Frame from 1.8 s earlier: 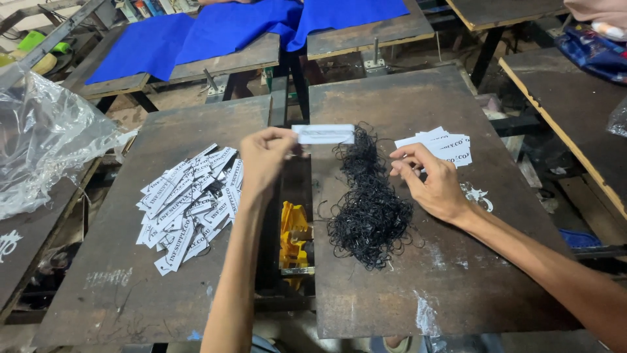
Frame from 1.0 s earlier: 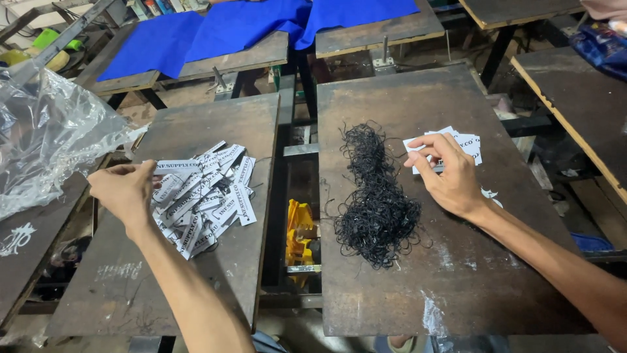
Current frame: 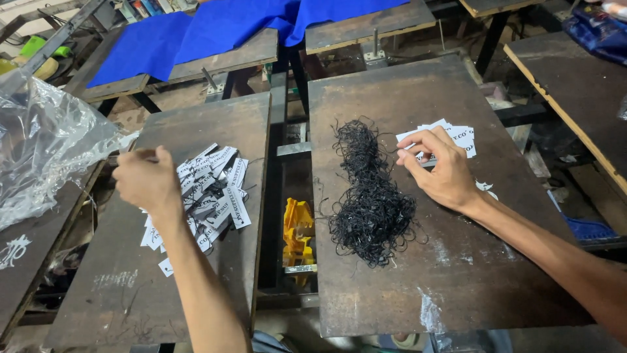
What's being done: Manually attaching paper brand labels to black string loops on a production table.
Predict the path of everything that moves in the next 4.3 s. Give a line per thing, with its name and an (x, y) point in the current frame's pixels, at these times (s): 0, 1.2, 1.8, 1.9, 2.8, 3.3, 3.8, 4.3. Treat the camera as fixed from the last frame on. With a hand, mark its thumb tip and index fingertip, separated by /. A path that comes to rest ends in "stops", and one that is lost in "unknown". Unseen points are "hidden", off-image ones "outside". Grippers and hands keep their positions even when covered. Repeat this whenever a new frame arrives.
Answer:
black string loop: hidden hidden hidden (390, 179) (381, 173) (377, 171) (370, 180) (326, 145)
left hand: (158, 153)/(159, 154) (316, 163)/(315, 159) (317, 159)/(321, 148) (317, 159)/(321, 149) (379, 168)/(381, 197) (374, 163)/(380, 178) (368, 161)/(372, 162) (324, 137)/(327, 131)
right hand: (402, 155)/(402, 150) (394, 182)/(394, 179) (397, 179)/(397, 181) (396, 180)/(396, 183) (391, 168)/(389, 169) (389, 175)/(386, 176) (373, 208)/(372, 206) (365, 225)/(365, 226)

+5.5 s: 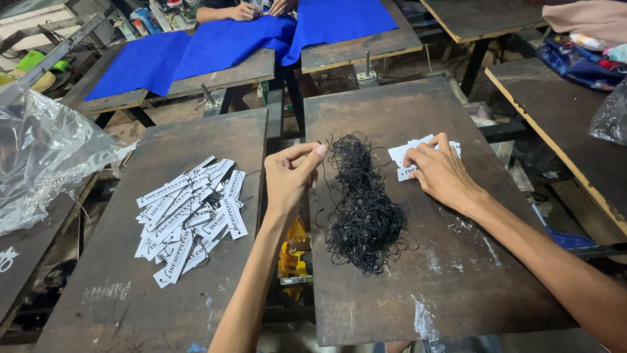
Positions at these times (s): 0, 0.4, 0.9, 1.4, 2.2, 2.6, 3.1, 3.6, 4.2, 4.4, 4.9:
white paper brand label: (424, 171) (421, 170) (399, 180) (392, 187) (391, 185) (391, 185) (369, 167) (339, 146) (325, 133) (328, 142) (345, 180)
black string loop: (324, 159) (334, 169) (353, 183) (365, 190) (372, 184) (373, 187) (364, 172) (327, 155) (315, 148) (316, 153) (326, 176)
left hand: (325, 147)/(325, 146) (340, 158)/(339, 155) (355, 180)/(356, 176) (362, 191)/(369, 184) (366, 190)/(370, 182) (365, 189)/(371, 187) (344, 172)/(348, 171) (312, 151)/(316, 152) (296, 140)/(300, 141) (299, 141)/(306, 142) (318, 166)/(324, 168)
right hand: (412, 174)/(411, 168) (414, 171)/(411, 167) (391, 182)/(388, 173) (381, 188)/(379, 179) (380, 189)/(375, 179) (381, 187)/(372, 182) (386, 173)/(391, 173) (387, 172)/(391, 172) (386, 185)/(389, 187) (390, 181)/(392, 183) (401, 165)/(401, 165)

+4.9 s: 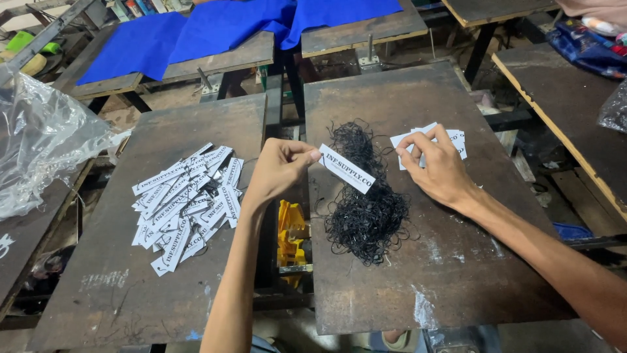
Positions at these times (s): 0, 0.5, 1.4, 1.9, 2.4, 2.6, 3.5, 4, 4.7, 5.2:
white paper brand label: (347, 169) (337, 169) (334, 137) (350, 147) (355, 164) (353, 153) (220, 130) (169, 165) (161, 178) (161, 178)
black string loop: (326, 164) (325, 165) (333, 139) (344, 148) (347, 161) (346, 153) (210, 136) hidden hidden hidden
left hand: (318, 154)/(324, 156) (315, 160)/(319, 162) (309, 140)/(314, 142) (321, 145)/(327, 147) (325, 156)/(330, 157) (324, 150)/(328, 152) (195, 137)/(198, 137) (144, 177)/(133, 182) (229, 128)/(228, 132) (317, 201)/(321, 193)
right hand: (404, 153)/(403, 154) (408, 143)/(408, 144) (385, 176)/(386, 175) (386, 175)/(387, 175) (400, 154)/(401, 155) (391, 170)/(392, 170) (389, 167)/(389, 166) (390, 163)/(390, 162) (389, 169)/(389, 169) (396, 162)/(396, 163)

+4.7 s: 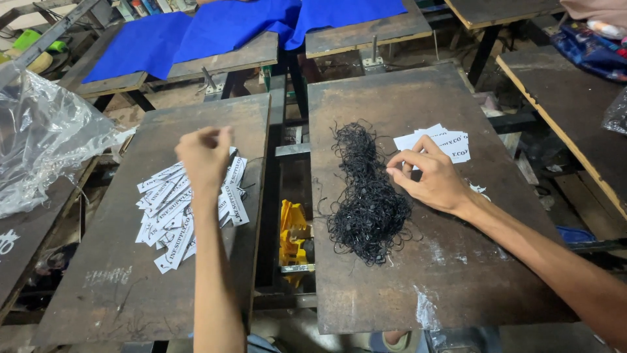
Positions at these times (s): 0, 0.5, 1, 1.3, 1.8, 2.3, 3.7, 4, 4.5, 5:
white paper brand label: (434, 162) (434, 162) (429, 161) (429, 162) (412, 159) (400, 167) (412, 173) (417, 179) stops
black string loop: (322, 205) (323, 205) (326, 204) (337, 182) (330, 163) (314, 140) (330, 155) (335, 155) (311, 151) (305, 150)
left hand: (232, 127)/(231, 132) (319, 200)/(323, 193) (326, 202)/(324, 194) (340, 175)/(338, 173) (327, 143)/(329, 142) (304, 127)/(304, 126) (325, 139)/(327, 136) (329, 140)/(334, 139) (296, 125)/(302, 123) (278, 121)/(283, 119)
right hand: (392, 169)/(391, 169) (399, 163)/(398, 163) (416, 165)/(413, 157) (415, 166)/(415, 158) (402, 162)/(400, 160) (394, 164)/(387, 154) (393, 177)/(393, 179) (375, 194)/(368, 190) (366, 213)/(367, 202) (366, 217)/(372, 208)

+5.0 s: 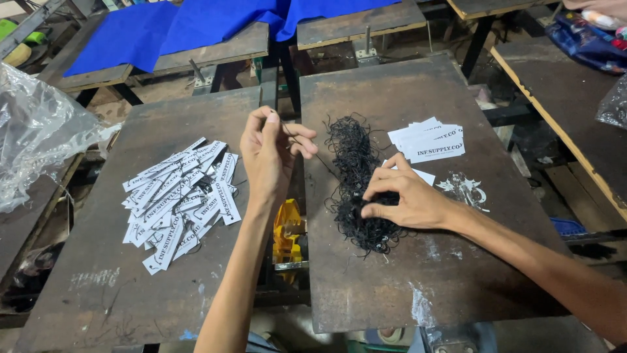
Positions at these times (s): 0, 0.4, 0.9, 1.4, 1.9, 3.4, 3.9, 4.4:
black string loop: (299, 145) (326, 152) (386, 174) (396, 164) (405, 152) (411, 158) (417, 153) (406, 166)
left hand: (270, 116)/(276, 113) (311, 129)/(315, 124) (333, 144)/(327, 142) (368, 193)/(364, 180) (346, 208)/(349, 200) (363, 184)/(364, 189) (368, 195)/(372, 184) (361, 193)/(360, 187)
right hand: (362, 214)/(368, 204) (361, 200)/(356, 181) (376, 173)/(373, 181) (385, 151)/(383, 158) (401, 135)/(390, 152) (405, 141)/(389, 161) (413, 134)/(395, 153) (396, 148)/(384, 166)

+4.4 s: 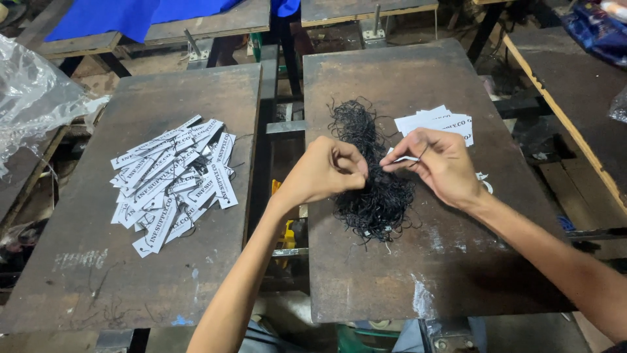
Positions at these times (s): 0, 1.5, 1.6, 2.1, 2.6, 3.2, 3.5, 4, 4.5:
black string loop: (417, 154) (436, 135) (440, 135) (444, 131) (425, 140) (398, 163) (382, 157) (375, 170) (375, 163)
left hand: (367, 180)/(367, 174) (350, 178)/(348, 177) (338, 167)/(338, 165) (368, 173)/(375, 164) (357, 176)/(365, 160) (402, 173)/(402, 166) (372, 140)/(374, 136) (371, 150)/(378, 143) (377, 153)/(378, 139)
right hand: (409, 134)/(394, 153) (431, 114)/(409, 134) (436, 113)/(414, 132) (443, 107)/(420, 127) (414, 121)/(404, 140) (398, 143)/(394, 156) (390, 162)/(399, 178) (378, 200)/(386, 213) (367, 226)/(377, 235)

